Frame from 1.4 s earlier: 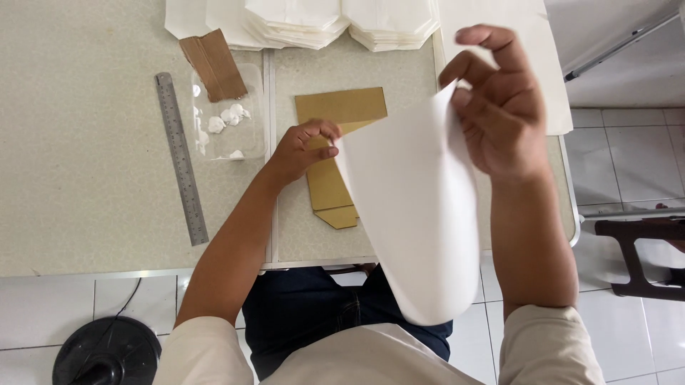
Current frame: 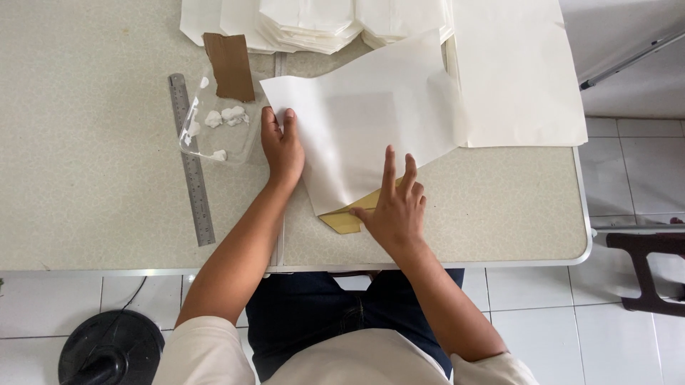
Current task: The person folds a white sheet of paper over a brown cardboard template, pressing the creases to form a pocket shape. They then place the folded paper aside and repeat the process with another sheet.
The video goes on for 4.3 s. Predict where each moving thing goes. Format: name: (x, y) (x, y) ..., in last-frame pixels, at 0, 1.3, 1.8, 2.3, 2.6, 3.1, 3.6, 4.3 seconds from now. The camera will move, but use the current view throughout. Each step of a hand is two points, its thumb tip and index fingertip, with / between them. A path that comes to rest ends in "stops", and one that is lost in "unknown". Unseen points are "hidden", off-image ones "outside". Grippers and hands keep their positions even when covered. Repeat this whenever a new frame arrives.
white paper sheet: (366, 120) (386, 135) (333, 142) (379, 133) (381, 130) (382, 131) (380, 128) (373, 143)
brown cardboard template: (359, 209) (555, 158) (409, 131) (373, 139) (371, 139) (363, 141) (368, 134) (378, 125)
left hand: (287, 112)/(287, 118) (297, 108)/(288, 124) (290, 111)/(290, 115) (298, 112)/(289, 109) (306, 121)/(288, 103) (313, 120)/(293, 104) (310, 124)/(290, 102) (303, 136)/(288, 109)
right hand: (352, 213)/(392, 146) (605, 190)/outside (462, 146)/(492, 99) (428, 151)/(429, 98) (416, 147)/(419, 103) (399, 135)/(426, 100) (411, 113)/(437, 75) (424, 109)/(443, 80)

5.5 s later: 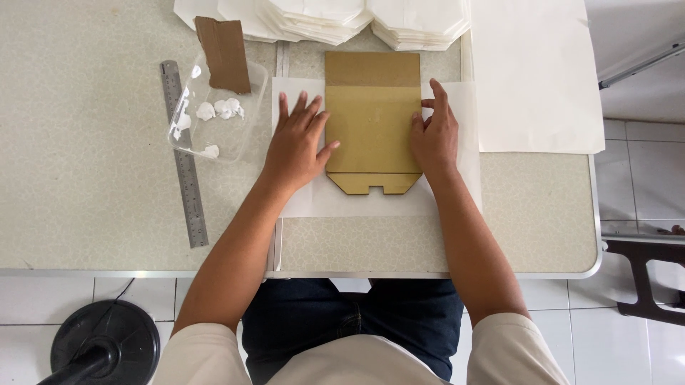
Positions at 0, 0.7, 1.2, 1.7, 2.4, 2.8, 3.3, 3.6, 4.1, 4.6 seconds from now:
left hand: (339, 141)/(329, 114) (333, 156)/(318, 112) (332, 154)/(319, 113) (310, 139)/(314, 110) stops
right hand: (421, 117)/(434, 83) (420, 127)/(420, 94) (420, 131)/(420, 96) (420, 136)/(419, 100) (419, 136)/(421, 98) (422, 133)/(425, 98) (420, 129)/(427, 95) stops

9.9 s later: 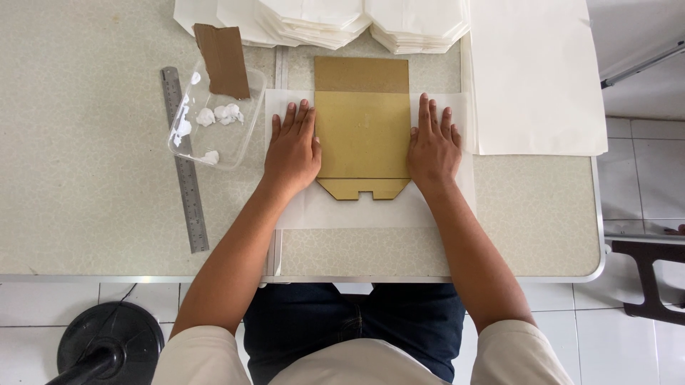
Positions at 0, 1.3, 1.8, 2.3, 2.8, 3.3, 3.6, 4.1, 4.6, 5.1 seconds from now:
white paper sheet: (368, 160) (372, 160) (372, 160) (375, 158) (372, 158) (382, 159) (396, 159) stops
left hand: (315, 141)/(312, 112) (329, 144)/(315, 95) (331, 145)/(291, 102) (313, 142)/(269, 116) (305, 151)/(275, 122) (301, 148)/(285, 93) (350, 146)/(363, 108) (360, 161)/(383, 137) (365, 159)/(374, 136) (347, 134)/(353, 117)
right hand: (417, 130)/(424, 98) (413, 135)/(405, 83) (377, 137)/(378, 103) (378, 137)/(379, 103) (378, 136)/(380, 102) (378, 137)/(380, 104) (377, 137)/(380, 104) (376, 138)/(385, 104) (371, 138)/(387, 102) (364, 140)/(381, 101)

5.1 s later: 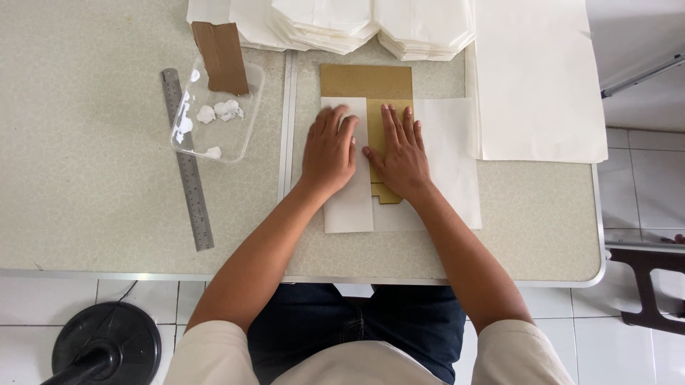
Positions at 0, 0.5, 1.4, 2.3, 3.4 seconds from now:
left hand: (349, 140)/(355, 123) (366, 153)/(355, 118) (365, 156)/(356, 122) (373, 219)/(388, 184) (352, 216)/(369, 217)
right hand: (365, 146)/(383, 108) (371, 149)/(382, 110) (364, 134)/(379, 97) (298, 106)/(293, 60) (296, 103)/(294, 62)

